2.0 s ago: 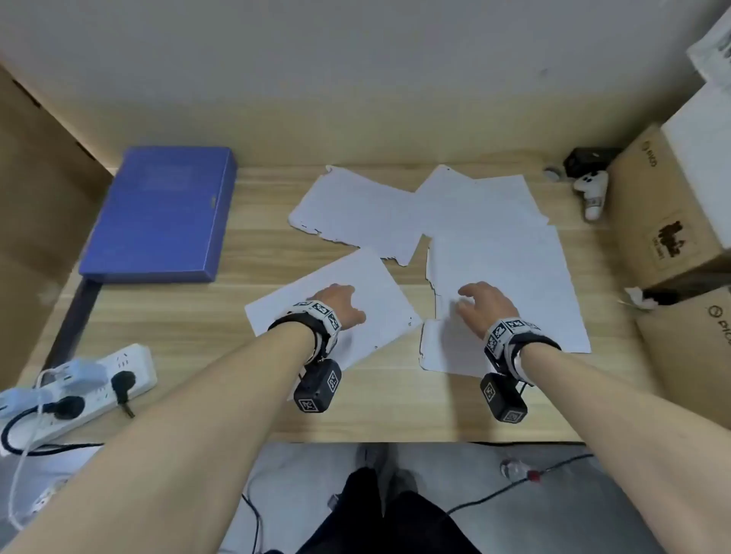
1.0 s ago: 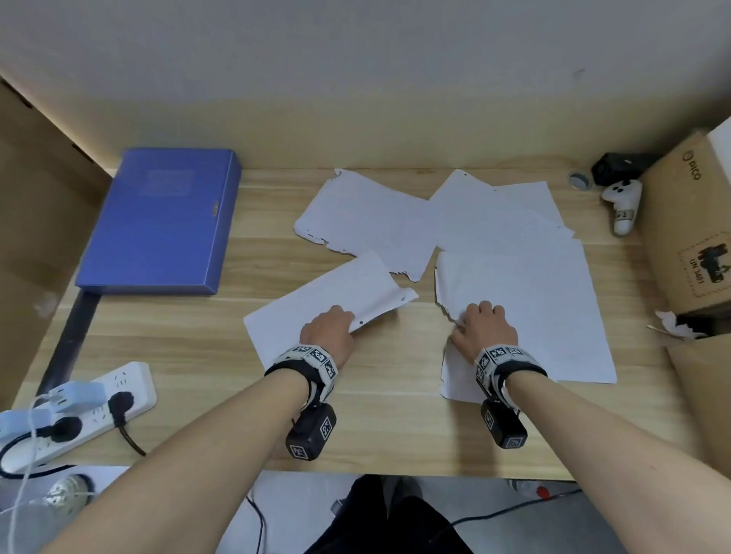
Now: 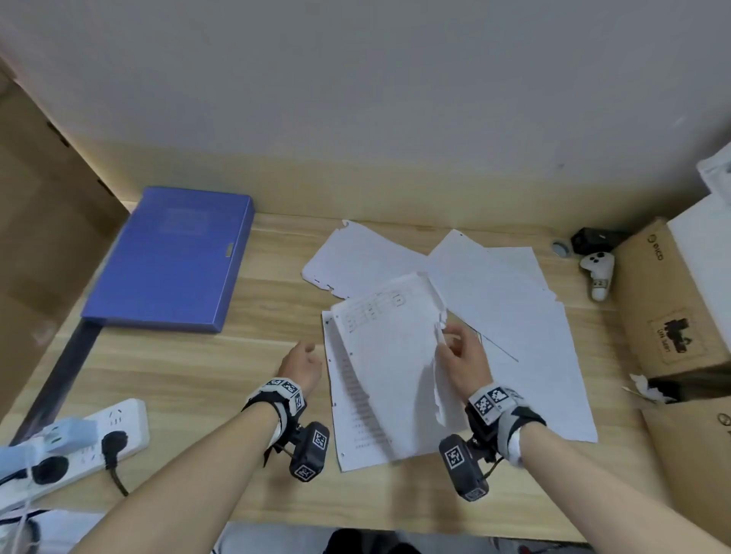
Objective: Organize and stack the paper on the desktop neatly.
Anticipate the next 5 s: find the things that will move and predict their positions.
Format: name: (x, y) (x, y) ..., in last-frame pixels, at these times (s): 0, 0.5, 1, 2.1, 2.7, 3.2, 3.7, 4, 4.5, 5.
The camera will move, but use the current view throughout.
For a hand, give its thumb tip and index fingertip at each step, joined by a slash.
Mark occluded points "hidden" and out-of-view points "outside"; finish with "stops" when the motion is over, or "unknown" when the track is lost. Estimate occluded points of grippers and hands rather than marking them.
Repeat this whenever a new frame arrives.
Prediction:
white sheet with large torn notch: (394, 360) (387, 375) (417, 388) stops
ragged-edged sheet of text: (363, 263) (363, 263) (372, 267) (400, 275) (402, 301) (369, 270) stops
white sheet with printed map: (485, 286) (485, 286) (485, 286) (491, 272) (489, 282) (518, 210) (509, 179) (466, 226) (455, 218) (455, 218)
white sheet with printed table: (543, 371) (543, 371) (543, 371) (543, 371) (564, 359) (541, 290) (465, 310) (438, 338) (432, 329) (432, 329)
white form sheet with table: (516, 263) (516, 263) (516, 263) (516, 263) (516, 263) (516, 263) (516, 263) (516, 263) (516, 263) (511, 291)
left hand: (314, 362)/(311, 345) (325, 335)/(325, 326) (364, 300)/(374, 266) (365, 281)/(371, 286) (358, 317)/(367, 317) (356, 304)/(341, 293) (401, 247)/(417, 273) (381, 306)/(382, 298) (363, 314)/(360, 312) (360, 310)/(356, 313)
right hand: (441, 342)/(439, 332) (431, 372)/(433, 368) (482, 334)/(486, 314) (498, 324)/(487, 319) (497, 344)/(499, 327) (532, 271)/(530, 276) (507, 268)/(501, 277) (469, 304)/(477, 312) (478, 322)/(490, 309) (489, 314)/(492, 316)

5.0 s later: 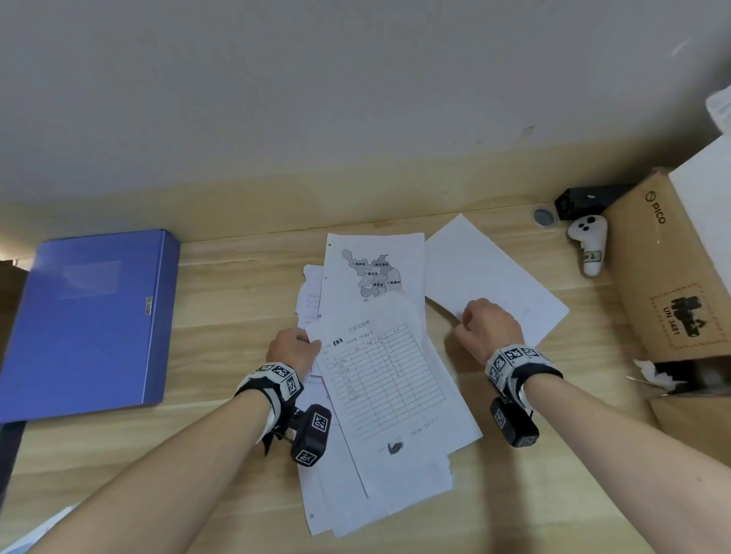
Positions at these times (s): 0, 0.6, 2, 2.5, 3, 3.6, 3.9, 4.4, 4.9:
ragged-edged sheet of text: (310, 314) (310, 314) (310, 314) (310, 314) (310, 314) (310, 314) (310, 314) (331, 344) (340, 339)
white sheet with printed table: (388, 388) (388, 388) (388, 388) (336, 422) (325, 387) hidden hidden hidden hidden
white form sheet with table: (489, 286) (452, 284) (410, 365) (378, 396) (378, 403) (352, 330) (350, 327) (408, 310) (435, 311)
left hand: (316, 345)/(310, 352) (398, 282)/(398, 208) (334, 314)/(324, 312) (330, 359)/(328, 362) (340, 351)/(315, 363) (329, 370)/(334, 376) (339, 368)/(342, 355) (317, 334)/(310, 328) (307, 325)/(302, 333)
right hand: (464, 325)/(469, 325) (475, 252)/(469, 253) (455, 322)/(454, 321) (429, 368)/(443, 363) (434, 378)/(437, 367) (409, 318)/(419, 311) (400, 322)/(414, 313) (452, 314)/(457, 309) (475, 319)/(482, 316)

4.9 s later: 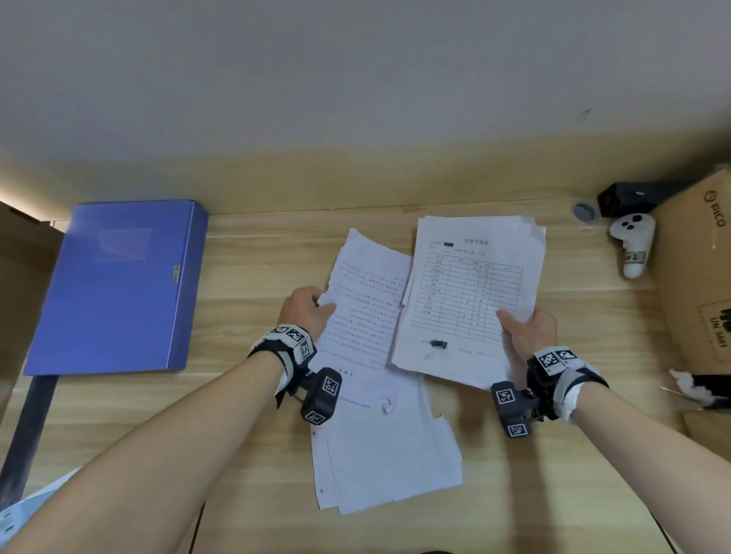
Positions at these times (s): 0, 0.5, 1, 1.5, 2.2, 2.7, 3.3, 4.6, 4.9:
ragged-edged sheet of text: (363, 322) (332, 347) (325, 441) (370, 437) hidden hidden hidden hidden hidden
white form sheet with table: (469, 300) (489, 320) (512, 355) (496, 371) (381, 398) (375, 396) (365, 299) (416, 376) (425, 381)
left hand: (330, 306)/(324, 313) (297, 294)/(317, 285) (364, 369)/(361, 376) (372, 390)/(401, 356) (316, 408)/(312, 390) (342, 407)/(337, 394) (315, 335)/(303, 311) (362, 334)/(363, 337) (380, 338)/(380, 347)
right hand: (503, 313)/(510, 312) (530, 339)/(533, 334) (550, 379)/(550, 367) (533, 392)/(532, 380) (413, 392)/(422, 378) (399, 401)/(413, 385) (406, 326)/(408, 296) (439, 335)/(451, 331) (463, 336)/(465, 332)

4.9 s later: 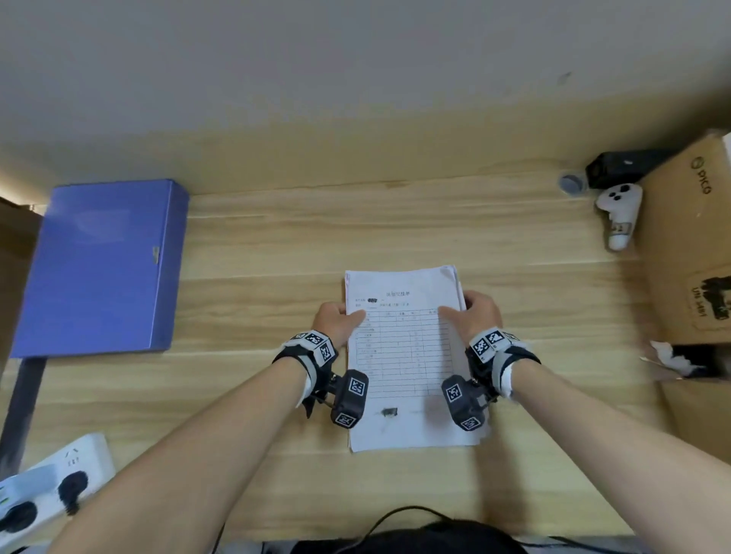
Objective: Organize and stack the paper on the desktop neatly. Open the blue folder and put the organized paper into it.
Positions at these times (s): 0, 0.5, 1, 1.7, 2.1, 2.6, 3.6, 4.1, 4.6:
blue box folder: (101, 266) (101, 266) (101, 266) (103, 267) (113, 273) (232, 289) (256, 310) (265, 309) (260, 315)
left hand: (363, 315)/(362, 324) (337, 312)/(338, 316) (192, 292)/(200, 287) (46, 305)/(24, 284) (53, 294)/(46, 277) (186, 313)/(176, 293) (318, 349)/(300, 354) (326, 320)/(308, 339) (237, 308)/(220, 320)
right hand: (444, 312)/(447, 307) (447, 304)/(468, 275) (320, 276)/(322, 261) (160, 286)/(170, 276) (173, 307)/(173, 282) (301, 335)/(295, 304) (383, 333)/(373, 336) (382, 327)/(373, 332) (319, 346)/(303, 324)

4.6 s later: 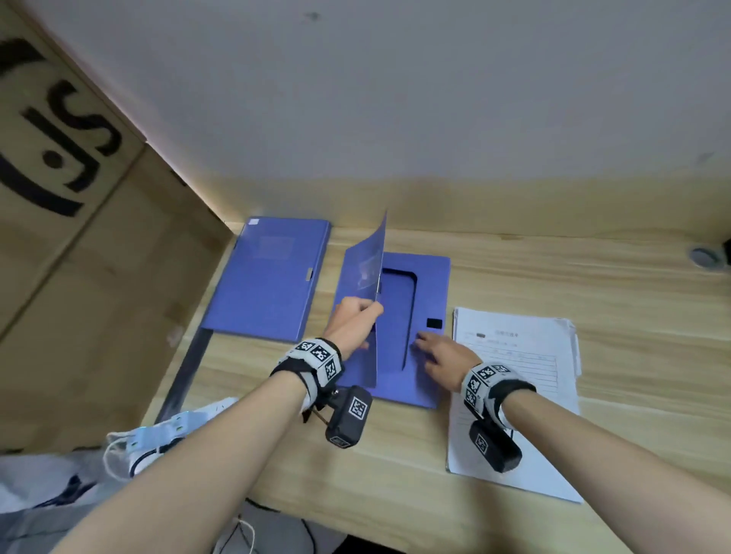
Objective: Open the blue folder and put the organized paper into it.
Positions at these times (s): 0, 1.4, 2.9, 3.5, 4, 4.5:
white form sheet with table: (516, 394) (516, 394) (517, 391) (489, 326) (361, 312) (295, 299)
blue box folder: (391, 323) (370, 323) (337, 315) (337, 315) (337, 315) (376, 326)
left hand: (382, 311)/(368, 319) (307, 333)/(315, 315) (472, 365)/(467, 346) (449, 323)/(451, 315) (331, 316)/(332, 315) (265, 291)/(266, 297)
right hand: (430, 363)/(415, 343) (412, 353)/(410, 327) (561, 388)/(567, 379) (530, 328)/(530, 310) (417, 318)/(417, 304) (406, 331)/(421, 301)

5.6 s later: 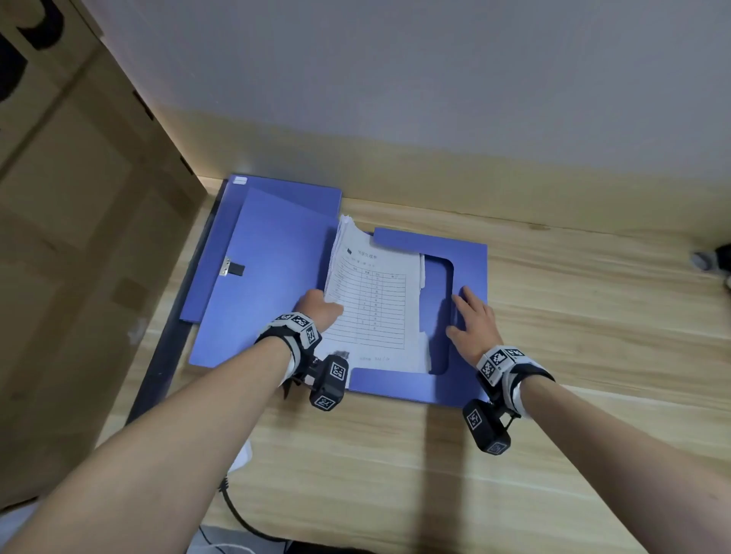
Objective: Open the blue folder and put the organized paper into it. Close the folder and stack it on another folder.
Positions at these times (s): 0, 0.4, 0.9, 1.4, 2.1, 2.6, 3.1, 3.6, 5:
white form sheet with table: (375, 303) (399, 308) (422, 311) (421, 312) (424, 320) (424, 320) (424, 320) (424, 320) hidden
blue box folder: (377, 311) (379, 312) (385, 314) (385, 311) (392, 306) (387, 299) (386, 295) (416, 302) (425, 315)
left hand: (340, 309)/(336, 310) (358, 311)/(361, 304) (401, 310)/(397, 305) (409, 327)/(392, 303) (395, 359)/(389, 349) (352, 385)/(358, 375) (306, 384)/(288, 371) (408, 399)/(418, 350) (387, 329)/(379, 309)
right hand: (452, 328)/(457, 295) (465, 321)/(470, 292) (470, 324)/(483, 291) (469, 328)/(478, 296) (455, 369)/(481, 332) (450, 404)/(472, 355) (448, 416)/(470, 367) (508, 365)/(488, 360) (476, 341)/(491, 357)

